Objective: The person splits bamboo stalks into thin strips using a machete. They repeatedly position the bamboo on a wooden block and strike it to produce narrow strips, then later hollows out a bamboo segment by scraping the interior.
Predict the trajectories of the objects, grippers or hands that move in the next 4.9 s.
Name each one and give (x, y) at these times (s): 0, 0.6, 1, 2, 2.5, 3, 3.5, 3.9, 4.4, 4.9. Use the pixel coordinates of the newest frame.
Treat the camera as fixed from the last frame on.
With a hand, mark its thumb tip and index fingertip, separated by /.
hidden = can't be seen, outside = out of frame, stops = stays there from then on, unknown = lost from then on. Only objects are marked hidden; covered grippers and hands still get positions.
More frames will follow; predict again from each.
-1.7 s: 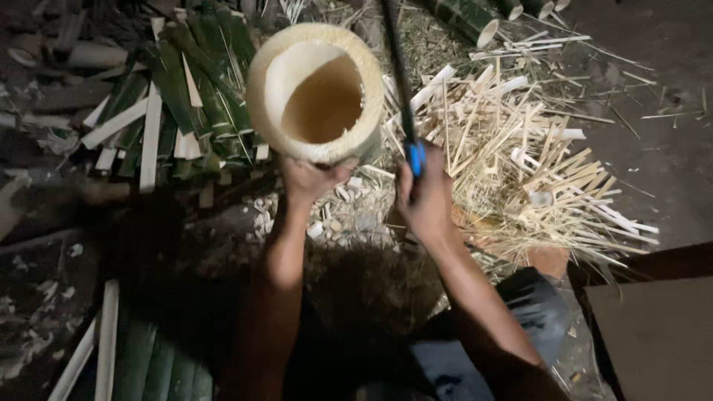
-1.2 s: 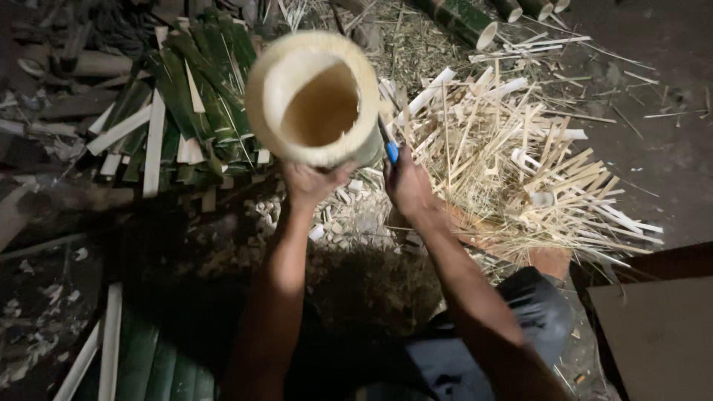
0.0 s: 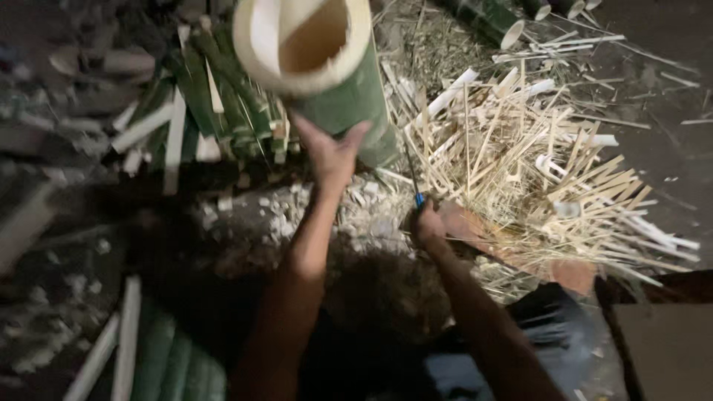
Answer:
thick green bamboo segment: (332, 89) (300, 96) (288, 90) (278, 103) (308, 111) (303, 109) (316, 110) (295, 109) (286, 114) (296, 107)
machete with a blue handle: (412, 173) (399, 163) (398, 162) (401, 162) (398, 153) (408, 132) (403, 171) (416, 125) (405, 131) (404, 167)
left hand: (369, 128)/(286, 102) (339, 147)/(298, 105) (344, 138)/(278, 118) (337, 154)/(286, 135) (370, 170)/(322, 140) (367, 172)/(324, 142) (374, 174)/(316, 148) (367, 166)/(303, 147) (364, 165)/(320, 145) (369, 166)/(301, 146)
right hand: (412, 207)/(425, 199) (406, 210)/(415, 207) (407, 213)/(418, 200) (411, 211)/(420, 200) (408, 193)/(416, 187) (409, 194)/(419, 185) (418, 206)/(428, 200) (413, 196)/(420, 192) (407, 203)/(417, 194) (403, 196)/(414, 189)

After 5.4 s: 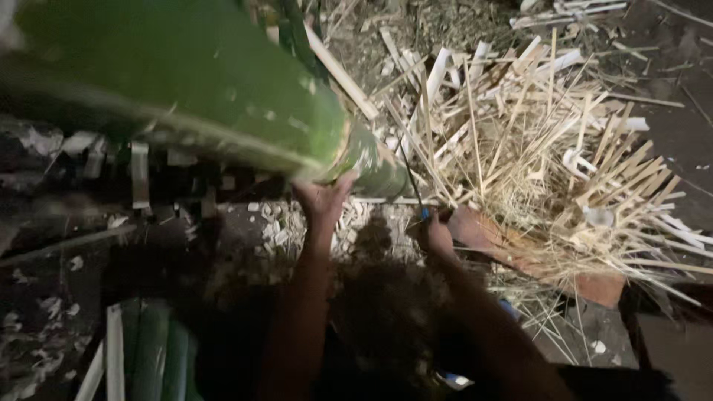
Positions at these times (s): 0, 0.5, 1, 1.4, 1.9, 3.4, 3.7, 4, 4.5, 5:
thick green bamboo segment: (256, 106) (247, 114) (292, 88) (259, 111) (286, 101) (284, 126) (280, 128) (280, 123) (268, 124) (267, 125)
machete with a blue handle: (412, 178) (398, 156) (413, 141) (405, 176) (426, 94) (360, 118) (392, 140) (359, 170) (378, 132) (350, 174)
left hand: (348, 166)/(306, 147) (335, 178)/(306, 150) (355, 162)/(295, 116) (307, 174)/(260, 131) (327, 157)/(301, 127) (311, 163)/(227, 143) (311, 163)/(238, 137) (308, 157)/(263, 140) (293, 152)/(256, 140) (293, 148)/(235, 143)
right hand: (410, 208)/(418, 195) (417, 196)/(426, 187) (405, 193)/(406, 200) (386, 179)/(365, 176) (386, 143)/(391, 142) (369, 178)/(369, 185) (390, 180)/(391, 180) (362, 194)/(362, 190) (375, 176)/(374, 186) (342, 189)/(345, 186)

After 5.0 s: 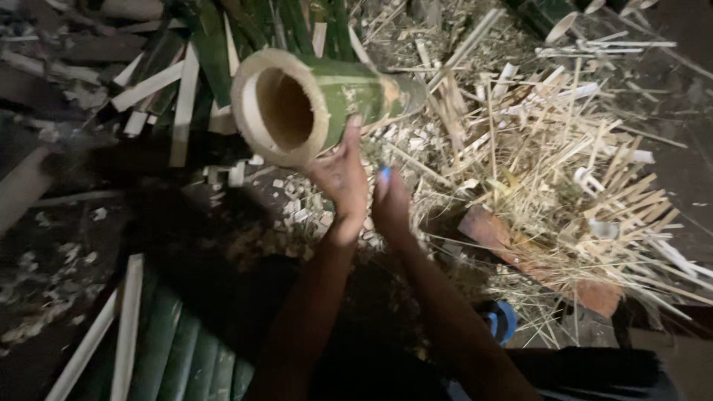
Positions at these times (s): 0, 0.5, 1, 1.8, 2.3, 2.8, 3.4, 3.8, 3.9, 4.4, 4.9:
thick green bamboo segment: (334, 102) (335, 109) (350, 92) (360, 114) (357, 130) (363, 117) (363, 102) (354, 96) (364, 99) (366, 115) (352, 102)
machete with a blue handle: (385, 165) (403, 182) (432, 141) (422, 135) (430, 145) (391, 131) (425, 138) (430, 126) (432, 111) (422, 162) (424, 140)
left hand: (354, 125)/(302, 115) (349, 128)/(298, 117) (355, 136)/(288, 105) (342, 172)/(312, 126) (337, 174)/(324, 136) (369, 168)/(327, 135) (359, 160)/(328, 127) (345, 139)/(292, 116) (345, 150)/(310, 112) (363, 167)/(329, 126) (355, 151)/(335, 121)
right hand: (378, 177)/(378, 176) (400, 191)/(394, 204) (429, 186)/(435, 180) (421, 166)/(420, 171) (422, 172)/(422, 174) (410, 175)/(417, 166) (408, 181)/(405, 188) (428, 182)/(423, 193) (433, 178)/(428, 189) (417, 173)/(413, 177) (421, 168)/(419, 166)

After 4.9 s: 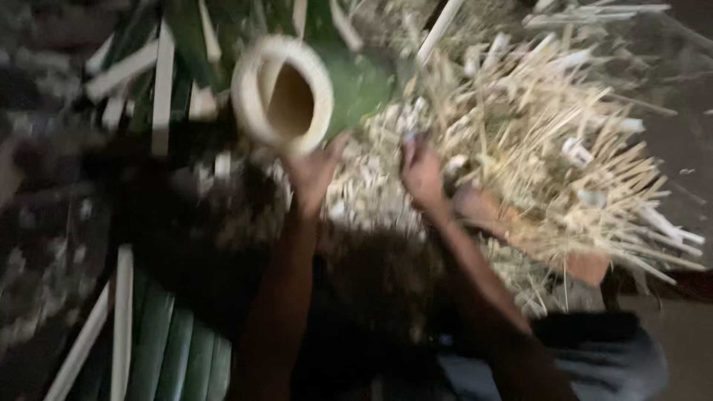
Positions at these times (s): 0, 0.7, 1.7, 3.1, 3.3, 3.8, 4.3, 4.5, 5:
thick green bamboo segment: (332, 91) (345, 109) (339, 103) (332, 100) (333, 99) (337, 98) (333, 100) (329, 97) (333, 83)
machete with a blue handle: (408, 128) (420, 161) (383, 147) (393, 118) (406, 151) (398, 102) (398, 136) (384, 167) (408, 113)
left hand: (338, 141)/(317, 112) (358, 152)/(317, 114) (349, 150)/(290, 131) (298, 147)/(327, 126) (299, 146)/(321, 125) (353, 152)/(321, 120) (344, 132)/(292, 119) (351, 129)/(283, 121) (340, 115)/(282, 90)
right hand: (406, 156)/(405, 155) (413, 162)/(415, 167) (385, 169)/(383, 169) (396, 164)/(394, 166) (401, 173)/(404, 171) (396, 163)/(394, 168) (396, 180)/(396, 183) (385, 179)/(383, 182) (411, 171)/(419, 165)

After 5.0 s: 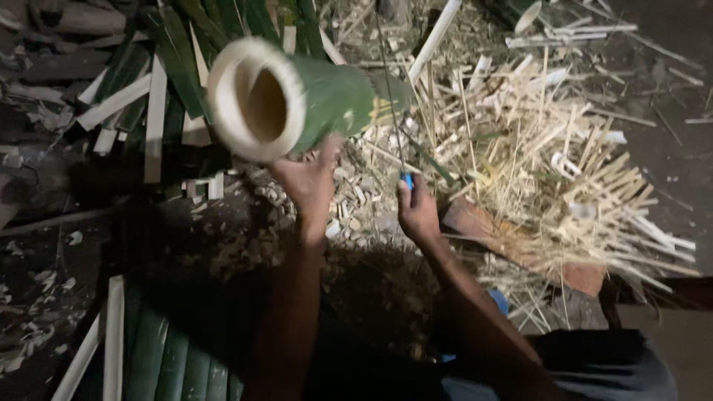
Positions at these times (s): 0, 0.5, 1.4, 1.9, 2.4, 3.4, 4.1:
thick green bamboo segment: (317, 98) (319, 112) (333, 125) (321, 93) (299, 111) (324, 111) (323, 109)
machete with a blue handle: (396, 123) (410, 142) (419, 138) (409, 123) (353, 122) (391, 109) (377, 133)
left hand: (326, 130)/(265, 106) (325, 157)/(276, 124) (292, 181)/(311, 138) (315, 169)/(284, 130) (290, 141)/(219, 145) (299, 159)/(291, 121) (309, 163)/(305, 133)
right hand: (400, 181)/(408, 174) (403, 173)/(404, 174) (421, 175)/(421, 186) (402, 155)/(404, 159) (389, 169)/(396, 165) (398, 170)/(400, 168) (382, 183)/(382, 187)

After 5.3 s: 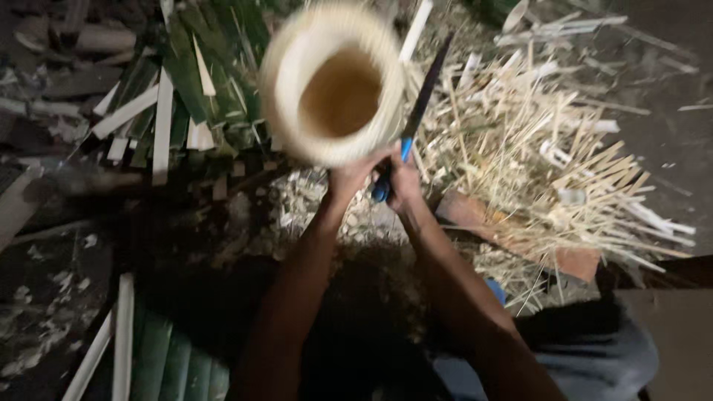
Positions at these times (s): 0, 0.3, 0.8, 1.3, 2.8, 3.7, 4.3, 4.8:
thick green bamboo segment: (336, 95) (380, 132) (384, 82) (324, 80) (251, 108) (263, 106) (313, 103) (281, 90)
machete with a blue handle: (421, 106) (422, 115) (422, 128) (415, 174) (388, 159) (411, 204) (429, 163) (373, 126)
left hand: (390, 146)/(372, 135) (384, 160)/(364, 143) (417, 142)/(342, 84) (362, 123)/(291, 93) (316, 146)/(263, 129) (322, 152)/(287, 134) (327, 162)/(347, 130) (349, 138)/(282, 112)
right hand: (398, 142)/(389, 144) (400, 143)/(388, 145) (406, 177)/(416, 170) (412, 213)/(423, 205) (395, 202)/(407, 194) (408, 220)/(418, 222) (406, 182)/(398, 184) (395, 197)/(405, 189)

